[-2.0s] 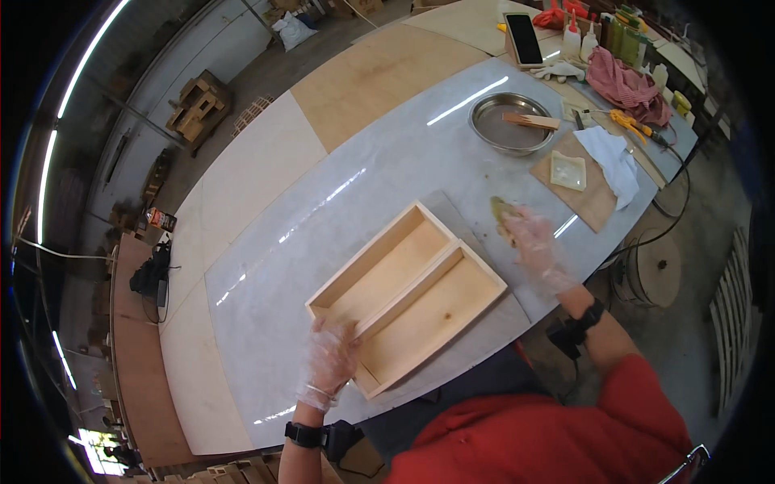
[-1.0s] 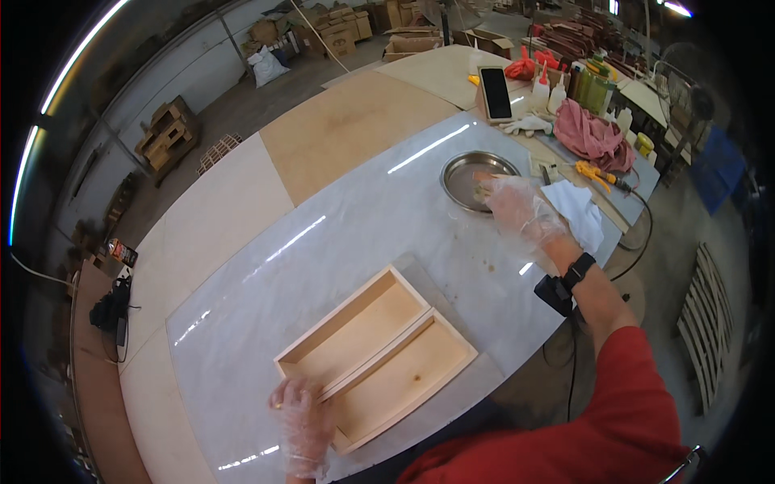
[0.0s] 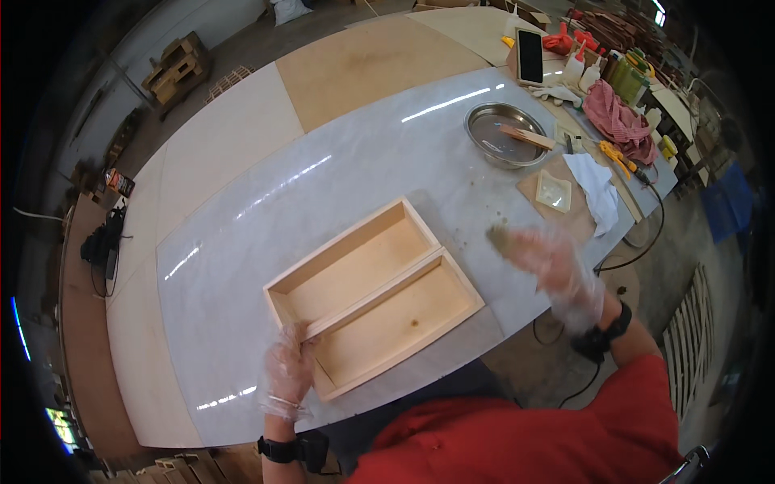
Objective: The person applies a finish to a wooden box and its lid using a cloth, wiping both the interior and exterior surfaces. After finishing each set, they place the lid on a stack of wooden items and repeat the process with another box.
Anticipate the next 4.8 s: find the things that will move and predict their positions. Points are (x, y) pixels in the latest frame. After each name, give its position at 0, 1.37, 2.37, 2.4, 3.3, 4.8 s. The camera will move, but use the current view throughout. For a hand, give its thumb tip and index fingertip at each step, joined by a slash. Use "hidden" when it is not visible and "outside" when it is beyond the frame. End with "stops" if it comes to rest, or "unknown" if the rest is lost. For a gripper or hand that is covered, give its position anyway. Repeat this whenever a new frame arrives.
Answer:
small greenish finishing cloth: (499, 238) (274, 286) (393, 266) (409, 255) (412, 264) (436, 331)
wooden box with reddish base: (395, 324) (388, 333) (380, 336) (382, 334) (380, 336) (391, 320)
left hand: (310, 340)/(308, 327) (334, 338)/(332, 327) (328, 346)/(298, 316) (328, 347)/(298, 315) (323, 349)/(302, 316) (364, 376)/(325, 342)
right hand: (517, 266)/(502, 242) (286, 297)/(281, 291) (398, 284)/(392, 278) (415, 269)/(409, 264) (429, 276)/(427, 269) (449, 347)/(442, 339)

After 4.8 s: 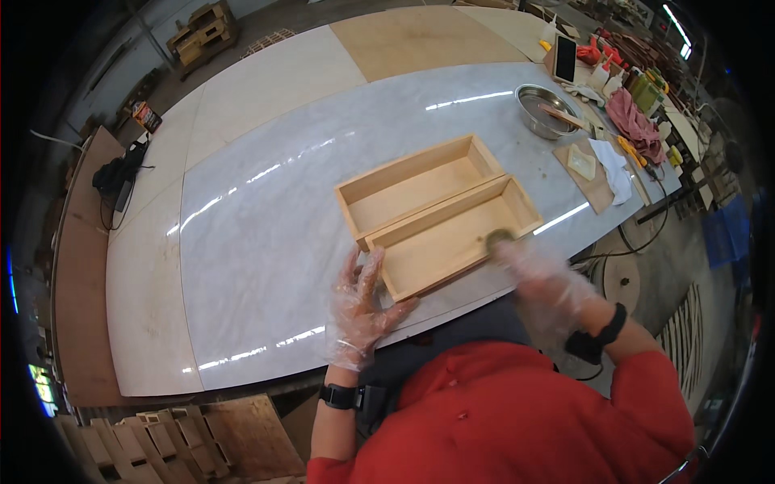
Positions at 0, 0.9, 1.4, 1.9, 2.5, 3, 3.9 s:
small greenish finishing cloth: (499, 243) (543, 211) (512, 170) (524, 164) (545, 184) (471, 244) (413, 267)
wooden box with reddish base: (452, 238) (455, 237) (450, 249) (463, 233) (463, 232) (468, 236) (477, 228)
left hand: (412, 301)/(385, 252) (411, 301)/(395, 278) (401, 294)/(376, 261) (443, 292)/(410, 249) (438, 291)/(401, 255) (436, 297)/(402, 256) (443, 289)/(407, 251)
right hand: (509, 261)/(505, 251) (550, 222)/(546, 217) (512, 195)/(509, 175) (522, 198)/(519, 186) (548, 199)/(543, 189) (490, 260)/(480, 240) (439, 276)/(432, 265)

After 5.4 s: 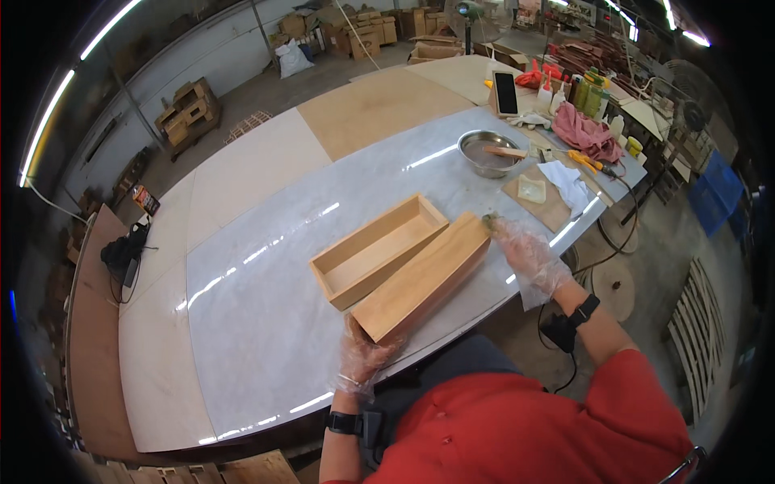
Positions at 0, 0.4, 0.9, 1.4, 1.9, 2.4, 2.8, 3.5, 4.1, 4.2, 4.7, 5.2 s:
small greenish finishing cloth: (493, 224) (475, 241) (381, 243) (375, 243) (399, 186) (367, 232) (376, 251) (433, 199) (416, 241) (418, 246) (506, 177) (496, 165)
wooden box with reddish base: (421, 278) (415, 280) (388, 293) (408, 237) (413, 252) (404, 275) (406, 258) (404, 241) (415, 234) (414, 234) (427, 276) (420, 277)
left hand: (404, 339)/(368, 305) (402, 341)/(367, 307) (379, 322)/(326, 254) (419, 264)/(373, 227) (431, 270)/(386, 232) (430, 268)/(389, 227) (435, 272)/(404, 232) (422, 260)/(374, 234) (431, 276)/(390, 237) (427, 276)/(382, 238) (452, 275)/(414, 250) (418, 315)/(386, 266)
right hand: (494, 249)/(485, 230) (475, 251)/(468, 243) (418, 256)/(389, 224) (412, 267)/(401, 256) (420, 224)/(410, 212) (405, 244)/(393, 236) (414, 264)/(398, 247) (455, 219)/(435, 201) (432, 276)/(415, 258) (436, 278)/(423, 258) (513, 187)/(509, 183) (502, 179)/(499, 172)

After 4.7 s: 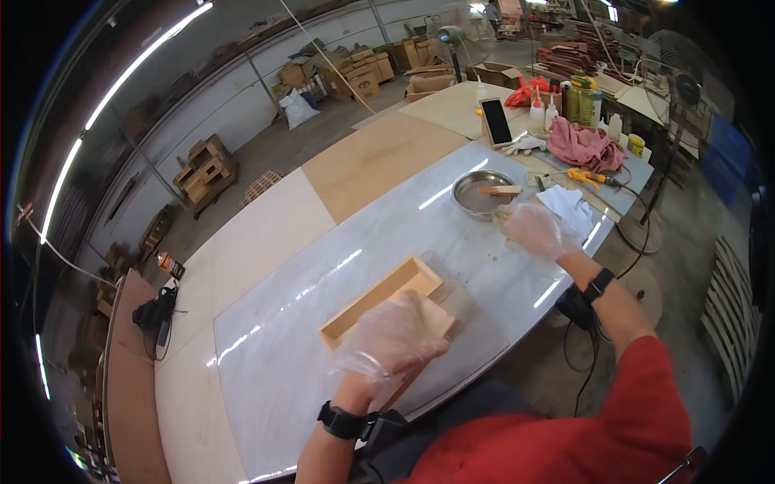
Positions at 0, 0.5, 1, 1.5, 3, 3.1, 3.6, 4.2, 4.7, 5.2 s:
small greenish finishing cloth: (501, 217) (494, 201) (495, 213) (415, 328) (462, 284) (468, 273) (468, 277) (385, 361) (397, 377) (413, 305)
wooden box with reddish base: (419, 339) (419, 335) (399, 371) (424, 334) (419, 335) (421, 335) (420, 332) (427, 326) (426, 331) (428, 333)
left hand: (441, 337)/(407, 313) (418, 371)/(385, 328) (376, 422)/(346, 396) (411, 393)/(377, 368) (412, 390)/(379, 366) (413, 390)/(379, 366) (414, 384)/(378, 360) (418, 380)/(386, 361) (418, 380)/(389, 357) (421, 378)/(394, 361)
right hand: (510, 227)/(505, 222) (502, 215)/(499, 208) (504, 215)/(496, 202) (430, 334)/(429, 330) (465, 316)/(452, 302) (473, 304)/(463, 291) (476, 291)/(467, 278) (404, 364)/(387, 359) (408, 389)/(393, 382) (413, 315)/(409, 307)

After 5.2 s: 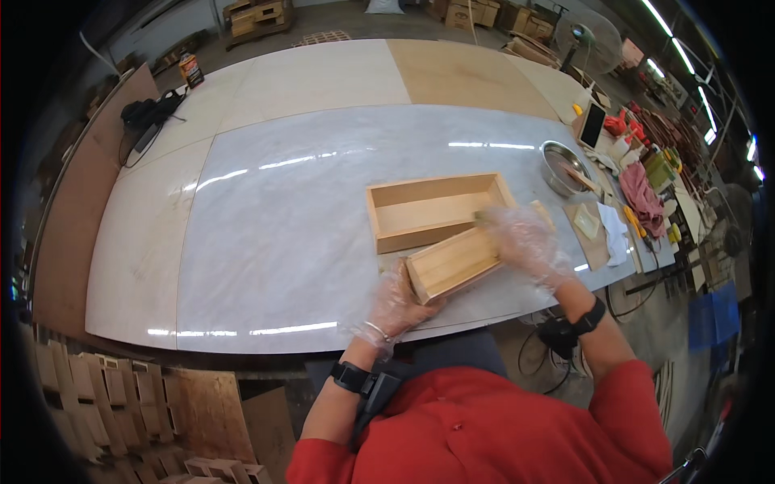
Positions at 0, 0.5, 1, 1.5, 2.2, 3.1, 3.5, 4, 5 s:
small greenish finishing cloth: (487, 219) (443, 234) (406, 272) (467, 269) (441, 258) (551, 146) (489, 187) (542, 141) (557, 163)
wooden box with reddish base: (476, 255) (483, 249) (476, 246) (471, 252) (477, 245) (510, 200) (527, 192) (513, 206) (496, 191)
left hand: (445, 297)/(421, 265) (448, 295)/(422, 260) (423, 313)/(422, 278) (441, 301)/(415, 261) (431, 299)/(417, 252) (528, 230)/(492, 185) (527, 256)/(501, 202) (528, 239)/(498, 198) (513, 232)/(480, 184)
right hand: (482, 228)/(479, 218) (441, 247)/(444, 247) (427, 293)/(421, 281) (490, 278)/(480, 253) (457, 285)/(446, 263) (537, 193)/(542, 182) (492, 224)/(492, 214) (539, 180)/(540, 162) (561, 197)/(558, 160)

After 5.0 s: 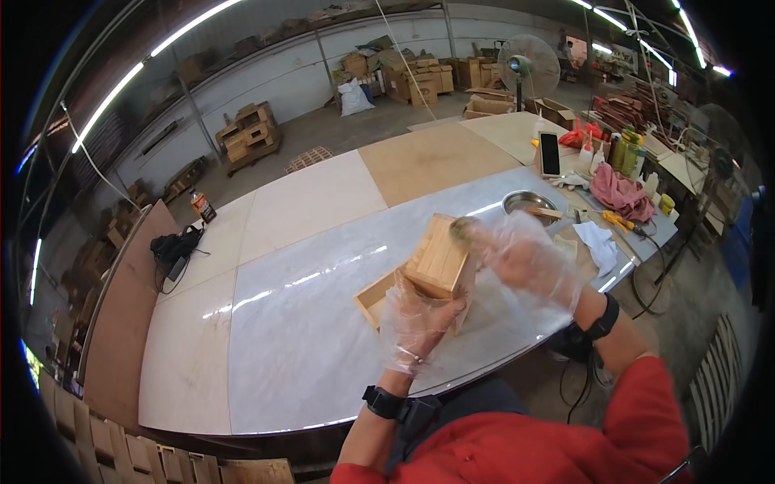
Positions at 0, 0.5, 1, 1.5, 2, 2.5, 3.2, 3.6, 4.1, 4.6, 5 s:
small greenish finishing cloth: (465, 232) (456, 232) (449, 222) (463, 231) (485, 316) (477, 294) (392, 370) (395, 376) (405, 372) (415, 371) (460, 340)
wooden box with reddish base: (441, 269) (434, 268) (432, 273) (433, 276) (435, 343) (438, 342) (449, 331) stops
left hand: (464, 295)/(428, 267) (460, 296)/(421, 267) (457, 301)/(414, 274) (451, 305)/(412, 271) (418, 389)/(408, 380) (429, 389)/(388, 348) (419, 399)/(390, 351) (422, 385)/(389, 343) (428, 380)/(398, 342) stops
right hand: (479, 255)/(463, 230) (472, 258)/(462, 237) (467, 228)/(452, 220) (477, 266)/(470, 253) (491, 326)/(483, 311) (474, 319)/(471, 314) (400, 369)/(404, 369) (438, 405)/(406, 382) (416, 378)/(411, 371) (431, 387)/(428, 380) (470, 360)/(468, 354)

